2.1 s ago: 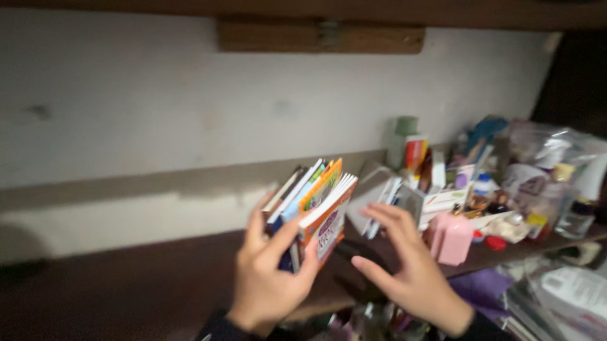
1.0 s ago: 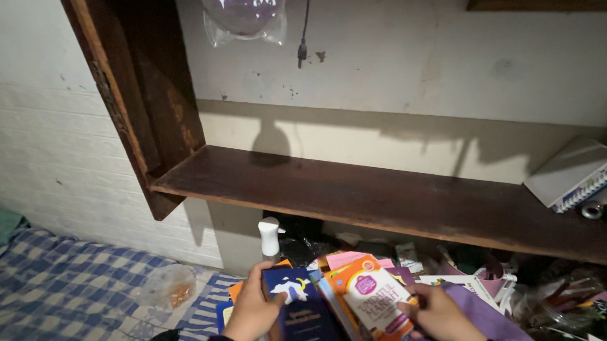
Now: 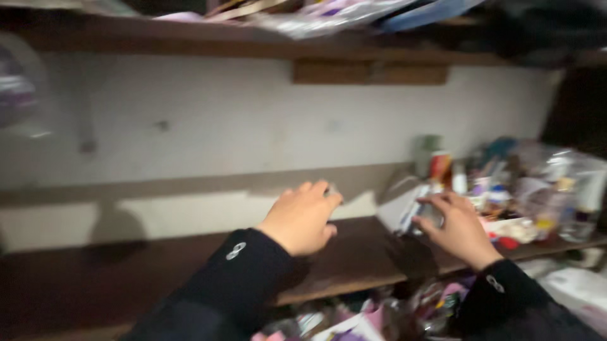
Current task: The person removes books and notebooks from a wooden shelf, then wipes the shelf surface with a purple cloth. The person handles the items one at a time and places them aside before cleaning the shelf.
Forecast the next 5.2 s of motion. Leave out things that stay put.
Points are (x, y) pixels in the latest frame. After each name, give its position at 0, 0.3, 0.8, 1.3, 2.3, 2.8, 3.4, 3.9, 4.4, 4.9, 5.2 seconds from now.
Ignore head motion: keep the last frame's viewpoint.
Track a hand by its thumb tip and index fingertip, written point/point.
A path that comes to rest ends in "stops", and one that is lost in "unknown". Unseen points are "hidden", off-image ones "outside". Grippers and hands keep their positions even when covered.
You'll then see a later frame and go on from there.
bundle of small notebooks with a dark blue cover: (404, 206) (404, 206) (413, 193) (409, 194) (399, 188) (404, 194) (398, 188) (383, 184) (456, 259) outside outside
left hand: (331, 234)/(336, 202) (402, 209)/(406, 180) (408, 208)/(402, 186) (403, 201)/(400, 176) (410, 199)/(405, 184) (408, 201)/(410, 184) (409, 208)/(403, 181) (392, 200)/(383, 182) (473, 269)/(441, 234) outside/(451, 334) outside/(388, 319)
right hand: (414, 223)/(419, 200) (440, 217)/(443, 185) (414, 215)/(437, 189) (419, 220)/(426, 198) (417, 219)/(419, 203) (419, 223)/(432, 195) (414, 225)/(411, 202) (418, 214)/(419, 203) (504, 291)/(495, 258) outside outside

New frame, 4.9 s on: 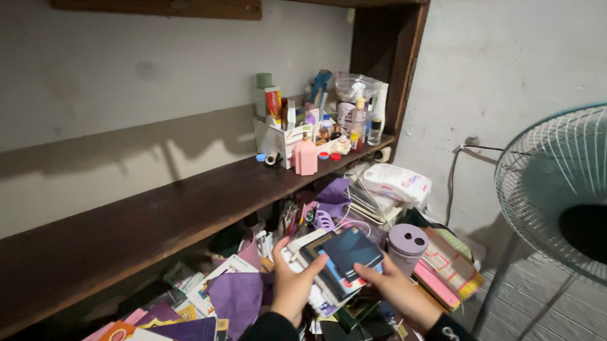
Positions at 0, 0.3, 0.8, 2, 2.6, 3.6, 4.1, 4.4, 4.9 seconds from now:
bundle of small notebooks with a dark blue cover: (334, 263) (298, 274) (278, 260) hidden hidden hidden hidden hidden hidden
purple cloth: (237, 299) (237, 299) (224, 292) (247, 154) hidden hidden (257, 148) (253, 159) (273, 158)
ornate gold perfume cap: (272, 159) (272, 159) (272, 159) hidden (281, 157) (298, 128) (294, 130) stops
small blue bottle cap: (261, 157) (261, 157) (261, 157) (261, 157) (261, 157) (261, 157) (261, 157) (261, 157) (271, 146)
left hand: (323, 258)/(293, 238) (263, 264)/(253, 249) (212, 294)/(209, 290) (174, 227)/(172, 216) (278, 160)/(281, 153) (293, 125)/(297, 117) (250, 167)/(252, 156) (248, 170)/(252, 164) (276, 147)/(270, 141)
right hand: (357, 265)/(359, 252) (317, 267)/(313, 257) (291, 255)/(290, 248) (267, 175)/(271, 157) (269, 190)/(266, 187) (272, 174)/(272, 172) (266, 175)/(268, 172) (274, 186)/(271, 183) (284, 194)/(279, 192)

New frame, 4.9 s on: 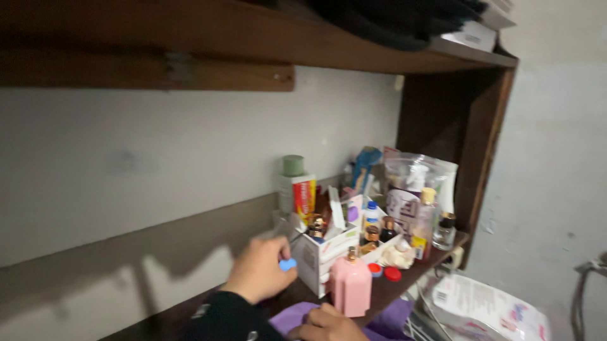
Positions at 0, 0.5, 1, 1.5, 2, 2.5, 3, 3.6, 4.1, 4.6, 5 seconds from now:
purple cloth: (292, 318) (436, 302) (440, 281) (355, 267) (393, 271) (307, 335) outside (260, 276) (284, 302) outside outside
small blue bottle cap: (287, 264) (336, 273) (377, 280) (377, 280) (377, 280) (377, 280) (377, 280) hidden hidden hidden hidden
left hand: (296, 269)/(286, 258) (407, 276)/(411, 256) (380, 238)/(381, 225) (328, 227)/(329, 213) (368, 254)/(367, 245) (289, 284)/(298, 254) outside (207, 327)/(202, 296) (203, 336)/(202, 309) outside outside
right hand: outside/(298, 337) (458, 294)/(445, 282) (460, 277)/(448, 265) (367, 263)/(364, 251) (409, 268)/(402, 255) outside/(313, 335) outside/(272, 333) (264, 285)/(257, 271) (300, 321)/(284, 306) outside/(292, 334) outside

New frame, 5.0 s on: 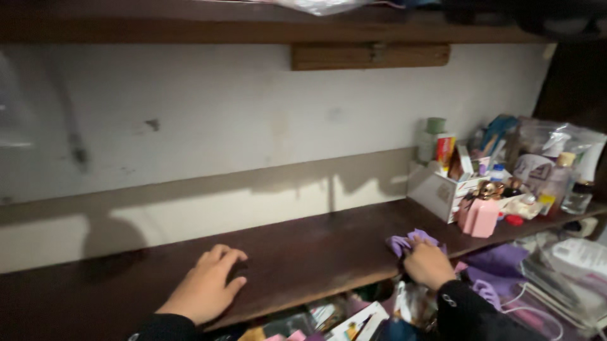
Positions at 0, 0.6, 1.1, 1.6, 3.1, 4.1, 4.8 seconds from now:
purple cloth: (412, 243) (227, 283) (238, 305) (410, 243) (445, 229) (389, 213) (405, 192)
left hand: (243, 282)/(244, 258) outside (183, 329)/(182, 308) (303, 274)/(298, 258) (338, 241)/(327, 229) (343, 212)/(337, 205) (392, 192)/(390, 189)
right hand: (407, 260)/(411, 255) (223, 308)/(227, 295) (263, 315)/(235, 300) (429, 249)/(410, 237) (455, 241)/(446, 220) (382, 230)/(373, 214) (422, 215)/(428, 219)

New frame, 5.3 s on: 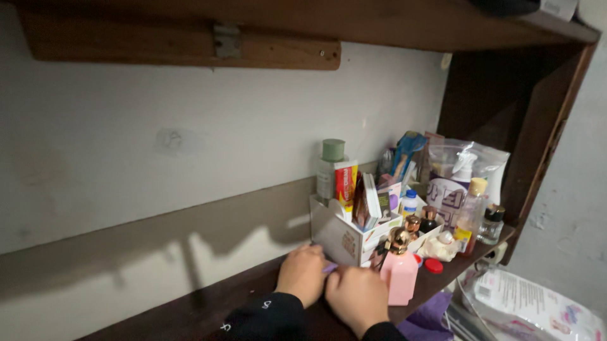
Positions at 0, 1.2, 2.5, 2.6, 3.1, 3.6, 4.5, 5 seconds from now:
purple cloth: (328, 268) (293, 264) (297, 258) (277, 261) outside (216, 315) outside outside
left hand: (327, 265)/(320, 264) (299, 274)/(297, 273) (290, 279)/(309, 265) (275, 277)/(283, 270) outside outside/(246, 326) outside outside
right hand: (335, 273)/(340, 281) (319, 286)/(321, 277) (324, 287)/(327, 275) (324, 287)/(325, 276) (309, 293)/(313, 280) (258, 313)/(261, 295) outside/(172, 335) outside

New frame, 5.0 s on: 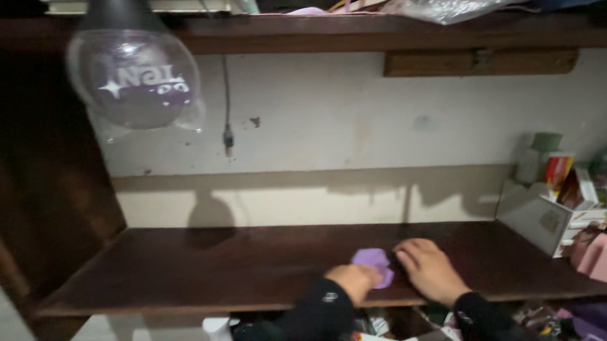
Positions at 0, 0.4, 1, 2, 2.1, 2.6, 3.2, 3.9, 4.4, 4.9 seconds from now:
purple cloth: (373, 265) (183, 267) (365, 256) (240, 264) (213, 262) (120, 264) (147, 273) (101, 256) (133, 210) (141, 217)
left hand: (367, 285)/(378, 282) (188, 278)/(193, 270) (391, 278)/(393, 273) (237, 286)/(245, 273) (205, 287)/(215, 272) (107, 289)/(107, 287) (163, 289)/(165, 283) (117, 265)/(115, 267) (151, 217)/(153, 214) (143, 238)/(145, 238)
right hand: (401, 255)/(399, 249) (334, 270)/(332, 264) (434, 253)/(424, 252) (315, 277)/(312, 269) (277, 282)/(276, 275) (179, 280)/(183, 272) (187, 264)/(194, 256) (187, 271)/(192, 260) (197, 245)/(202, 241) (205, 241)/(209, 243)

